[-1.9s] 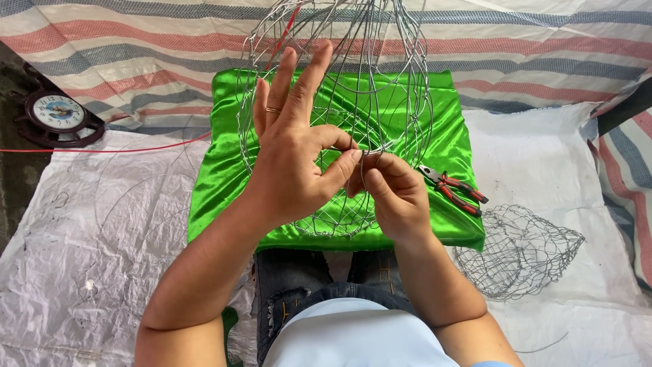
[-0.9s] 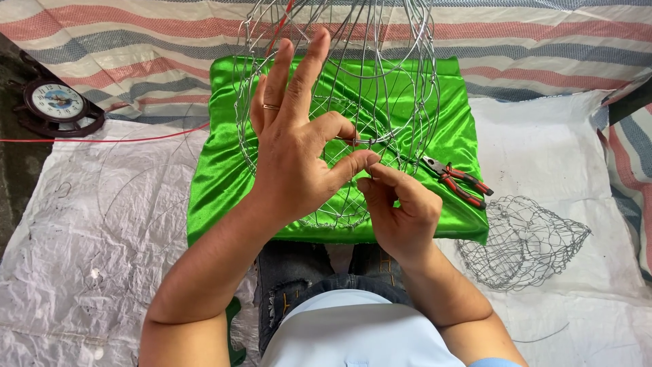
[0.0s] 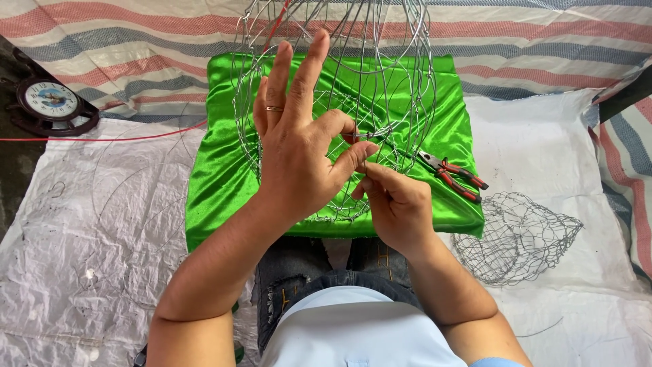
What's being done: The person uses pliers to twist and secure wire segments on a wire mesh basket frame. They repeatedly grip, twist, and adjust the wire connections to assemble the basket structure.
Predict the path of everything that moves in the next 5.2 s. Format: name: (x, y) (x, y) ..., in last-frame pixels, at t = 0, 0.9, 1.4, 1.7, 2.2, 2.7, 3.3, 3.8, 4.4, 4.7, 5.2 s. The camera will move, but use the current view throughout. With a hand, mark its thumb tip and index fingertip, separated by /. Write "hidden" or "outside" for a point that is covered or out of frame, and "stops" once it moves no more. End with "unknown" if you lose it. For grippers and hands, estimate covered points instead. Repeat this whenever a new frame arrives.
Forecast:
large wire basket frame: (336, 100) (355, 79) (353, 82) (352, 87) (355, 90) (373, 63) (328, 75) (321, 67) (320, 69) (319, 68) (314, 68)
left hand: (379, 143)/(349, 146) (305, 145)/(280, 122) (304, 133)/(308, 124) (293, 137)/(308, 116) (304, 147)/(313, 123) (323, 195)/(305, 147) (319, 130)/(280, 99) (320, 84)/(308, 66) (328, 83)/(304, 101) (329, 83)/(309, 98) (321, 75)/(309, 106)
right hand: (367, 182)/(361, 169) (445, 180)/(462, 156) (395, 189)/(419, 151) (395, 185)/(414, 149) (405, 183)/(436, 154) (491, 122)/(504, 98) (434, 90)/(435, 71) (448, 77)/(449, 53) (363, 104)/(369, 84) (360, 104)/(368, 83) (349, 105)/(347, 94)

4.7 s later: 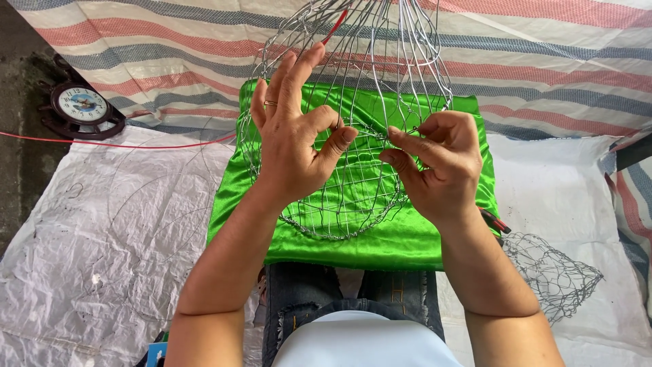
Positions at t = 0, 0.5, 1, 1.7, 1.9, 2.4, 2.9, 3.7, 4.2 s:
large wire basket frame: (348, 114) (344, 114) (344, 118) (354, 129) stops
red-handled pliers: (491, 220) (491, 220) (491, 220) (470, 214) (473, 214) (468, 214) (499, 231) (444, 232) (428, 208)
left hand: (357, 129)/(336, 138) (352, 123)/(335, 146) (358, 130)/(333, 149) (333, 194)/(326, 184) (349, 191)/(340, 177) (354, 172)/(349, 168) (393, 199)/(377, 184) (385, 193)/(383, 182) (389, 190)/(380, 177)
right hand: (384, 150)/(394, 132) (375, 151)/(372, 138) (368, 149)/(372, 142) (467, 224)/(481, 208) (457, 235)/(469, 217) (464, 232)/(483, 212) (486, 241)/(481, 233) (448, 268)/(422, 213) (431, 243)/(413, 206)

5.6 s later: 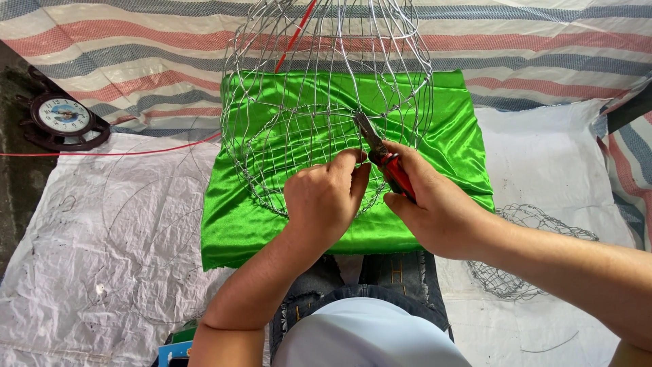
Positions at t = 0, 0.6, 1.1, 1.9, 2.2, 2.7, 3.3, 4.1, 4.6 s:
red-handled pliers: (385, 158) (380, 157) (383, 160) (376, 165) (385, 171) (398, 167) (397, 171) (383, 164) (382, 162)
left hand: (367, 165)/(358, 157) (362, 169)/(356, 161) (363, 174)/(357, 167) (361, 157)/(347, 153) (375, 84)/(331, 75) (360, 89)/(346, 81) (370, 104)/(348, 101) (356, 148)/(353, 106) (351, 156)/(355, 80)
right hand: (387, 195)/(380, 144) (378, 189)/(375, 160) (376, 184)/(385, 190) (367, 188)/(365, 187) (378, 192)/(368, 185) (392, 189)/(378, 181) (391, 193)/(378, 182) (378, 190)/(383, 190) (376, 187)/(398, 189)

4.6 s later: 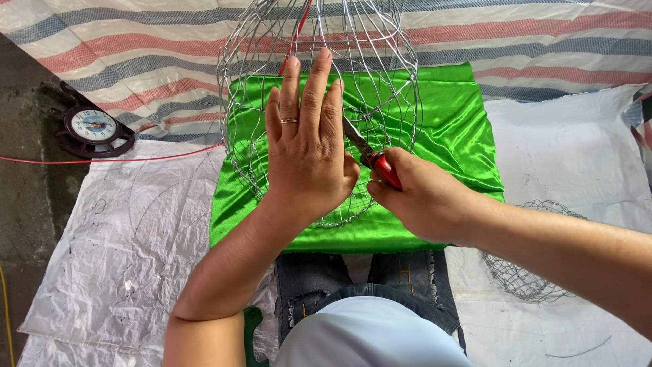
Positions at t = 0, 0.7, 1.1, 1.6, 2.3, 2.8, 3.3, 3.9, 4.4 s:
large wire basket frame: (320, 105) (323, 106) (324, 105) (327, 106) (320, 116) (324, 116) (318, 119) stops
red-handled pliers: (374, 160) (377, 159) (375, 158) (379, 159) (406, 132) (403, 130) (399, 140) (424, 161) (393, 158)
left hand: (341, 156)/(340, 81) (345, 159)/(339, 82) (348, 162)/(342, 83) (344, 165)/(343, 86) (363, 144)/(331, 115) (353, 177)/(350, 144) (358, 173)/(361, 164) (360, 175)/(355, 143) (359, 168)/(359, 147)
right hand: (369, 185)/(391, 187) (372, 180)/(380, 172) (368, 180)/(381, 182) (372, 178)/(391, 187) (426, 148)/(434, 140) (418, 140)/(438, 128) (404, 158)/(428, 152) (423, 187)/(447, 194) (391, 192)/(401, 166)

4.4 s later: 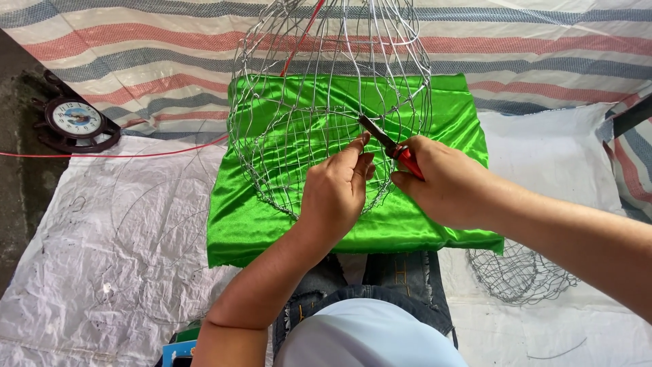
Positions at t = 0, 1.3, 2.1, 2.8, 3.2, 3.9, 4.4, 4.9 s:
large wire basket frame: (329, 105) (332, 103) (332, 94) (336, 96) (324, 96) (314, 116) (341, 97) (372, 109)
red-handled pliers: (397, 151) (392, 154) (444, 195) (428, 158) (426, 139) (432, 179) (424, 198) (436, 217)
left hand: (367, 158)/(368, 138) (371, 158)/(371, 141) (373, 126)/(349, 76) (384, 77)/(381, 89) (402, 212)/(382, 153) (380, 168)/(370, 146) (358, 189)/(349, 179) (372, 199)/(358, 177)
right hand: (395, 183)/(403, 160) (386, 178)/(394, 180) (442, 217)/(416, 206) (420, 180)/(413, 164) (418, 163)/(413, 141) (419, 197)/(410, 186) (403, 211)/(397, 189) (418, 230)/(410, 204)

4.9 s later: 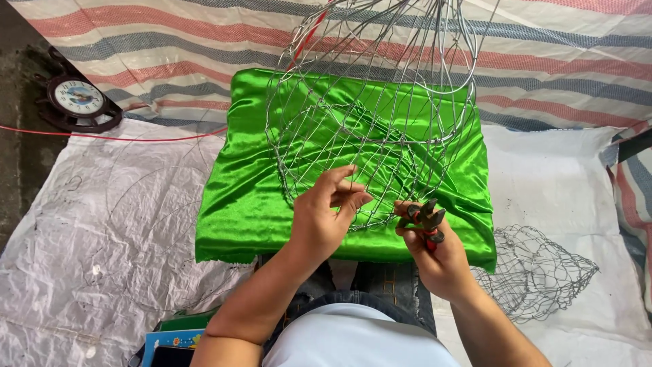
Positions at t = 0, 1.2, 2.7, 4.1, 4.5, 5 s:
large wire basket frame: (373, 110) (367, 89) (381, 96) (382, 101) (379, 103) (377, 103)
red-handled pliers: (428, 222) (436, 182) (449, 207) (418, 175) (476, 173) (466, 148)
left hand: (366, 199)/(354, 176) (380, 156)/(370, 157) (397, 165)/(380, 180) (398, 165)/(380, 182) (397, 170)/(381, 188) (396, 171)/(379, 187)
right hand: (409, 234)/(403, 208) (428, 207)/(414, 195) (436, 236)/(437, 212) (408, 199)/(413, 193) (485, 196)/(479, 169) (498, 157)/(495, 128)

